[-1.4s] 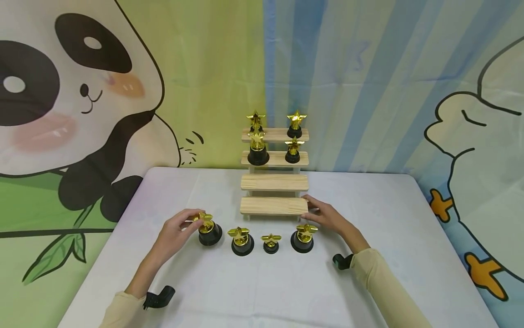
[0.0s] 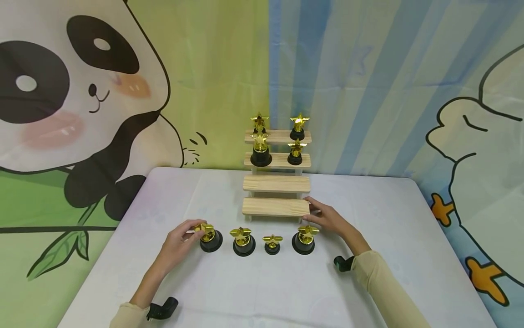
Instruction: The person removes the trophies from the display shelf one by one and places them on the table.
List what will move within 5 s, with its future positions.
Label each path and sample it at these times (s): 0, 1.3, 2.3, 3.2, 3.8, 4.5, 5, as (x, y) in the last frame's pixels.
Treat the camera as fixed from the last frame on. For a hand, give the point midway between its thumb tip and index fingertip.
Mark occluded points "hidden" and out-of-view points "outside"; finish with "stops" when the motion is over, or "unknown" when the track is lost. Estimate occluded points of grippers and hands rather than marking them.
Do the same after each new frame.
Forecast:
small gold star trophy: (296, 153) (296, 153) (296, 153) (296, 153) (296, 153) (302, 172) (306, 235)
left hand: (202, 229) (185, 209) (274, 162) (299, 139) (298, 143) (300, 163) (299, 230)

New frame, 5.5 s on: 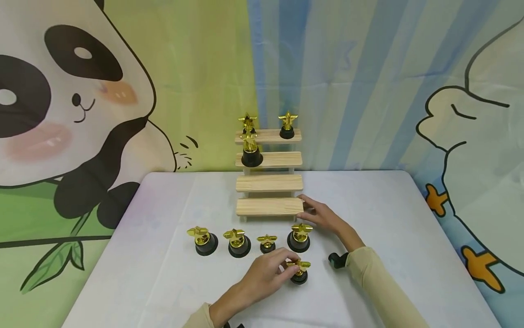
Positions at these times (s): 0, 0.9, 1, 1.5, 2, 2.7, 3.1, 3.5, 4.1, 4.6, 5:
left hand: (299, 268) (302, 269) (301, 270) (289, 269) (276, 281) (272, 282) (269, 277) (260, 253) (237, 176) (237, 138) (245, 133)

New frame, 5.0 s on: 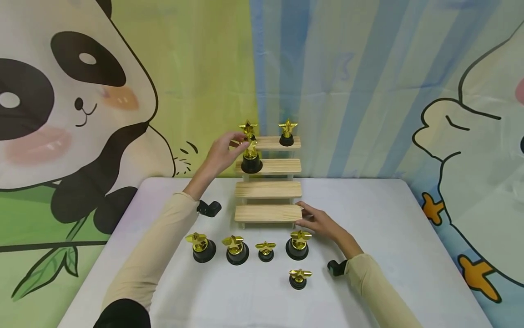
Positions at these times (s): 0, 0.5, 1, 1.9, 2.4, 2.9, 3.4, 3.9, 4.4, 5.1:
large gold star trophy: (251, 158) (253, 157) (252, 157) (259, 193) (260, 231) (262, 263) (261, 275) (263, 276) stops
left hand: (245, 140) (250, 140) (251, 141) (257, 178) (260, 220) (264, 253) (263, 270) (264, 274) stops

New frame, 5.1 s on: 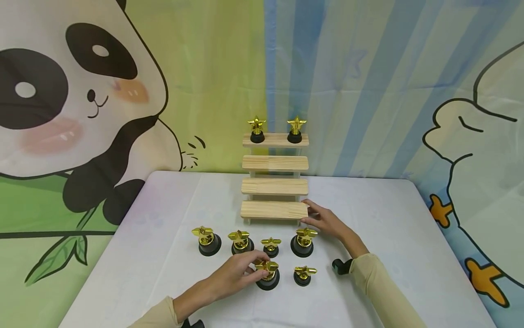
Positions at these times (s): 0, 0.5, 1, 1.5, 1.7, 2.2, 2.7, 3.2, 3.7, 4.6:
left hand: (268, 271) (267, 271) (265, 269) (261, 268) (261, 268) (259, 262) (259, 257) (258, 224) (269, 176) (293, 119)

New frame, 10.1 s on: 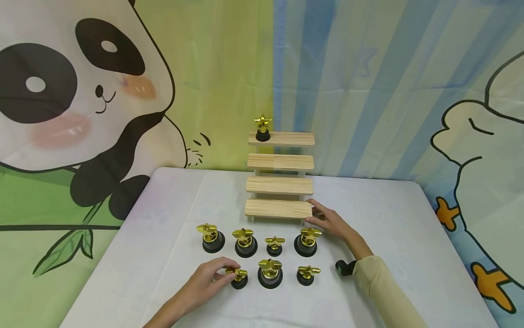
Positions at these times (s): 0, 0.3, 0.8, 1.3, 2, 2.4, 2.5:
left hand: (236, 273) (236, 276) (229, 274) (203, 249) (212, 157) (242, 115) (247, 113)

